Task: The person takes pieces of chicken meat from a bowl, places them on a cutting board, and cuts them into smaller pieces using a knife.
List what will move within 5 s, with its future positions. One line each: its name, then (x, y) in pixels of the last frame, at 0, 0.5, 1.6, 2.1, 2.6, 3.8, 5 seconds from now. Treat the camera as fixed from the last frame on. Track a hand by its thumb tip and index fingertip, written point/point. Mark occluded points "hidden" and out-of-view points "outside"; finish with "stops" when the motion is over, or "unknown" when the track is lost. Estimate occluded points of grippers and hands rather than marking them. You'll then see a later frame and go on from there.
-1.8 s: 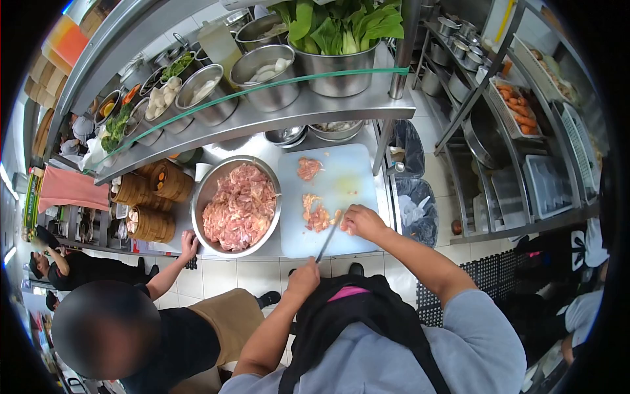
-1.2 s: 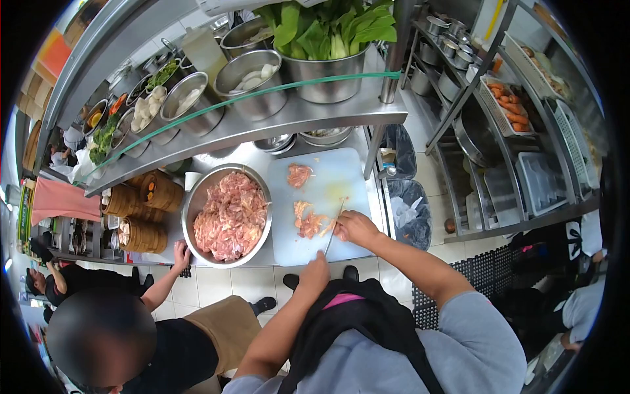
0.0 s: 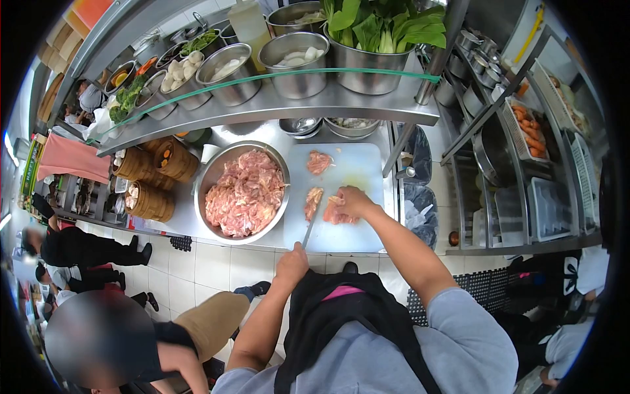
kitchen knife: (311, 223) (324, 221) (328, 196) (317, 218) (335, 204) (321, 219) (333, 232)
left hand: (304, 249)/(297, 248) (315, 250)/(311, 247) (322, 233)/(319, 229) (305, 248)/(301, 247) (323, 238)/(319, 233) (309, 249)/(304, 249) (319, 257)/(314, 254)
right hand: (336, 209)/(337, 201) (336, 212)/(332, 206) (338, 212)/(334, 206) (340, 211)/(339, 207) (340, 213)/(337, 207) (347, 211)/(346, 205) (351, 213)/(348, 208)

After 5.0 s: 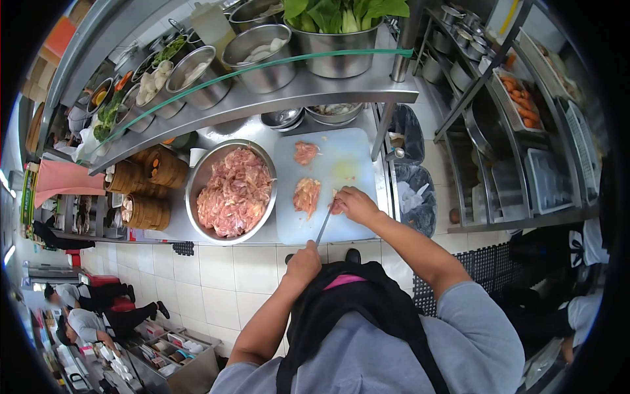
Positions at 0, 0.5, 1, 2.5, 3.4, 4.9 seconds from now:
kitchen knife: (325, 222) (333, 200) (331, 191) (314, 213) (318, 221) (327, 202)
left hand: (313, 248)/(309, 246) (323, 229)/(318, 229) (326, 222)/(322, 220) (305, 244)/(300, 244) (304, 251)/(298, 250) (319, 234)/(314, 233)
right hand: (342, 201)/(338, 196) (342, 199)/(338, 196) (342, 203)/(337, 203) (346, 207)/(347, 204) (342, 212)/(343, 211) (333, 206)/(332, 206)

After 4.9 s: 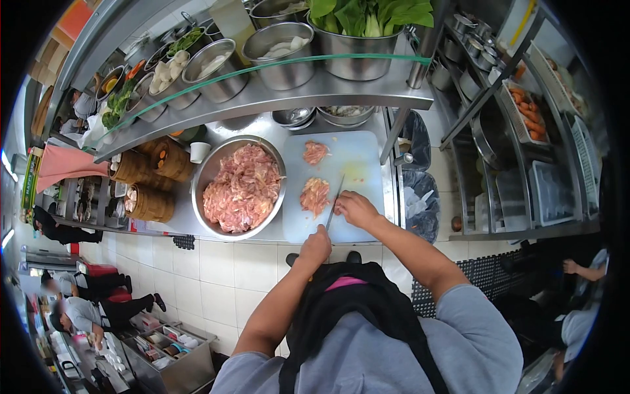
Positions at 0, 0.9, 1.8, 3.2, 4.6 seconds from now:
kitchen knife: (335, 203) (333, 213) (327, 223) (325, 196) (290, 229)
left hand: (325, 234)/(319, 232) (323, 241)/(317, 240) (315, 248)/(309, 247) (314, 228)/(308, 224) (288, 241)/(287, 234)
right hand: (340, 207)/(339, 207) (342, 207)/(342, 205) (347, 206)/(345, 204) (351, 199)/(351, 194) (314, 215)/(323, 179)

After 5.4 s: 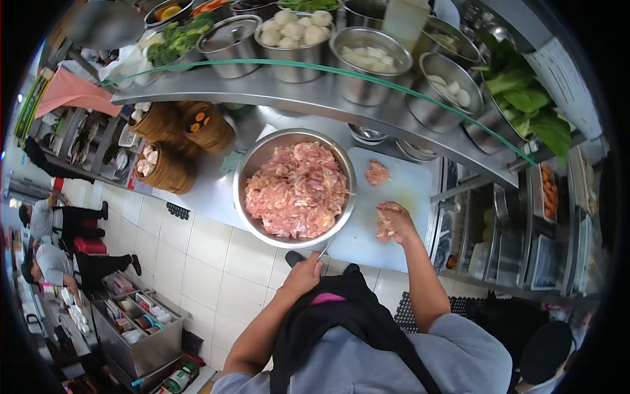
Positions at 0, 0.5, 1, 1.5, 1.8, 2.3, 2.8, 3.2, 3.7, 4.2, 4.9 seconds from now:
kitchen knife: (326, 247) (321, 252) (327, 245) (326, 246) (327, 246) (336, 235) (346, 231) (355, 242) (357, 242) (354, 242) (359, 245)
raw chicken piece: (377, 173) (377, 173) (377, 173) (377, 173) (377, 179) (377, 190) (379, 224) (384, 227) stops
pile of cut chicken strips: (386, 223) (299, 159) hidden hidden hidden hidden hidden hidden hidden hidden hidden
left hand: (321, 261)/(320, 249) (319, 261)/(318, 252) (319, 260)/(319, 249) (318, 260)/(318, 251) (319, 260)/(319, 249) (320, 261)/(320, 250) (331, 262)/(330, 254) (342, 269)/(338, 268) (347, 274)/(341, 267) stops
right hand: (380, 207)/(380, 203) (298, 148)/(294, 141) (370, 234)/(366, 224) (364, 219)/(365, 216) (345, 167)/(345, 162) (374, 189)/(378, 184) (388, 224)/(393, 223) (398, 225)/(403, 224) (369, 222)/(368, 219) (374, 221)/(372, 218) (374, 222)/(374, 221)

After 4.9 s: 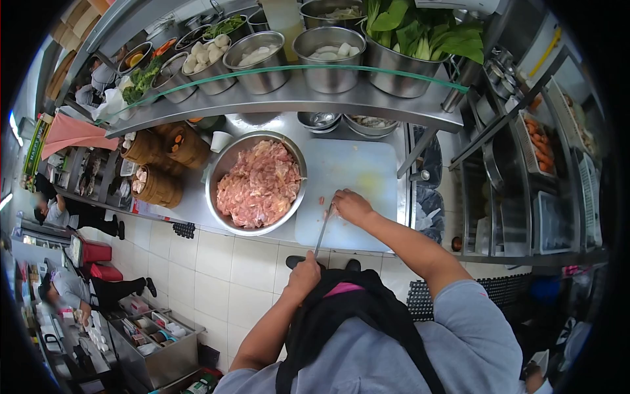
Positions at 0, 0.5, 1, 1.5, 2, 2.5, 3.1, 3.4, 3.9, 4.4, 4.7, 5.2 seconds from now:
kitchen knife: (324, 229) (331, 212) (328, 228) (331, 225) (335, 213) (335, 222) (328, 222) (340, 215) (332, 232) (342, 222) (350, 204) (335, 222)
raw chicken piece: (344, 210) (345, 210) (346, 210) (347, 210) (348, 209) (350, 210) (352, 208) (352, 211) (354, 210) stops
left hand: (314, 259)/(309, 255) (323, 243)/(318, 238) (318, 260)/(312, 256) (320, 252)/(315, 249) (324, 246)/(319, 241) (323, 250)/(319, 245) (317, 256)/(311, 251) (329, 245)/(324, 239) (318, 260)/(312, 256) (328, 251)/(323, 246) (336, 235)/(332, 231) (319, 251)/(314, 247)
right hand: (336, 205)/(337, 203) (338, 206)/(339, 202) (341, 206)/(341, 204) (344, 207)/(345, 203) (345, 207)/(346, 204) (348, 208)/(348, 205) (352, 205)/(353, 204) (348, 206)/(350, 204) (353, 206)/(356, 204) (353, 212)/(353, 208) (353, 212)/(353, 210) (359, 212)/(360, 208)

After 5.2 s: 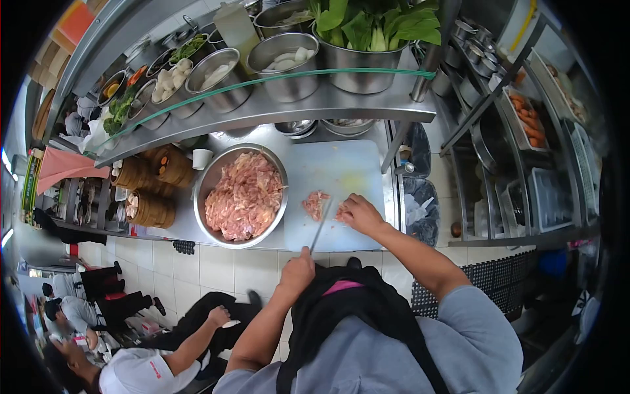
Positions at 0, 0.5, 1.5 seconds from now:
kitchen knife: (321, 226) (341, 200) (337, 204)
left hand: (309, 256)/(303, 253) (332, 235)/(326, 232) (329, 238)/(323, 234)

